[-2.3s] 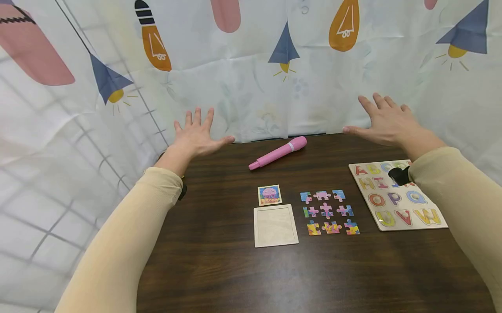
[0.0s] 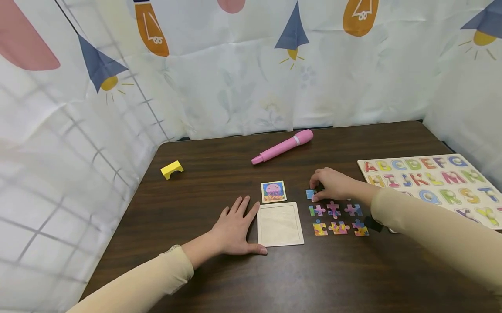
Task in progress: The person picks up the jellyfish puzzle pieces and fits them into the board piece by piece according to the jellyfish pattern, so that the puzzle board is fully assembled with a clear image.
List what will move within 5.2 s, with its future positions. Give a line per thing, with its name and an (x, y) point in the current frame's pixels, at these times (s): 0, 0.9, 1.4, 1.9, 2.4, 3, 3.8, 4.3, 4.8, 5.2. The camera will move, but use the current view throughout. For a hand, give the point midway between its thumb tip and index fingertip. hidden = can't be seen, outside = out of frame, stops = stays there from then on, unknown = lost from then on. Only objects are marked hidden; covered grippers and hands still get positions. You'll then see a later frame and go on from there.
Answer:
blue and pink corner puzzle piece: (311, 194) (299, 193) (282, 207) (274, 212) (269, 213) (266, 213) stops
right hand: (306, 196) (295, 191) (278, 205) (270, 210) (264, 210) (262, 210) (274, 222) stops

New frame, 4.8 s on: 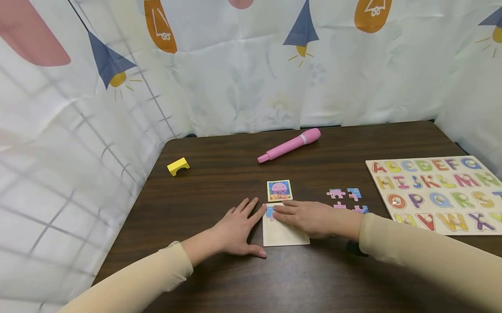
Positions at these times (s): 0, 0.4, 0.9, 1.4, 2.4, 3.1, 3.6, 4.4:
pink jellyfish head puzzle piece: (336, 193) (336, 193) (336, 193) (336, 193) (334, 193) (315, 191) (285, 210) (282, 212)
right hand: (281, 222) (280, 222) (279, 219) (320, 190) (331, 194) (312, 192) (283, 211) (279, 214)

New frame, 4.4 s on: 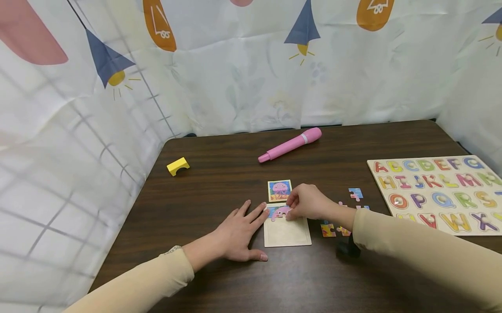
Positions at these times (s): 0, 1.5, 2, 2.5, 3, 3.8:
right hand: (280, 214) (293, 218) (293, 217) (333, 187) (350, 195) (351, 193)

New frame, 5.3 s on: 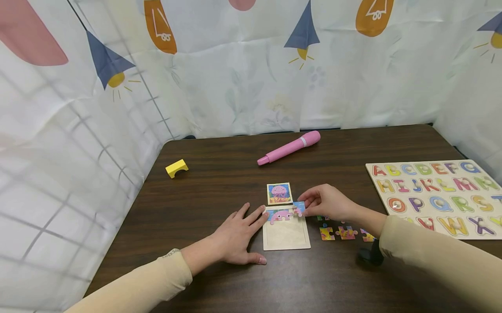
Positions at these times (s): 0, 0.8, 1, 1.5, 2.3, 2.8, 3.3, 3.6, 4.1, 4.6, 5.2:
right hand: (295, 210) (289, 218) (289, 217) (290, 217) (295, 217) (294, 221) (295, 222) (294, 222) (296, 221) (320, 211) (316, 214)

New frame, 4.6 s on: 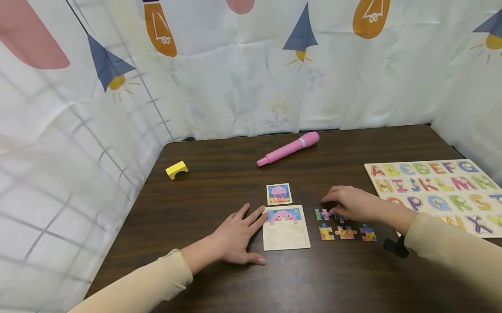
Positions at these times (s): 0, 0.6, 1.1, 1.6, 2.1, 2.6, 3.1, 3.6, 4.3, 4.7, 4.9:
green and pink edge puzzle piece: (322, 214) (319, 213) (320, 214) (320, 211) (317, 202) (311, 201) (298, 211) (280, 226) (273, 226) stops
right hand: (319, 211) (316, 214) (316, 214) (317, 212) (313, 202) (305, 203) (292, 214) (275, 230) stops

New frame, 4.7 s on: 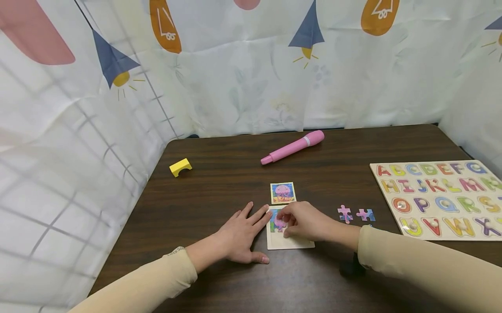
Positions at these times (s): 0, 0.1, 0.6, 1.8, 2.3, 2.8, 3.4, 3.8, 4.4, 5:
pink cross-shaped tentacle puzzle piece: (346, 216) (346, 216) (346, 216) (346, 216) (346, 216) (344, 213) (343, 207) (326, 204) (305, 207) (298, 217)
right hand: (274, 230) (276, 230) (279, 232) (316, 210) (337, 212) (336, 214) (335, 207) (318, 201) (299, 210) (294, 219)

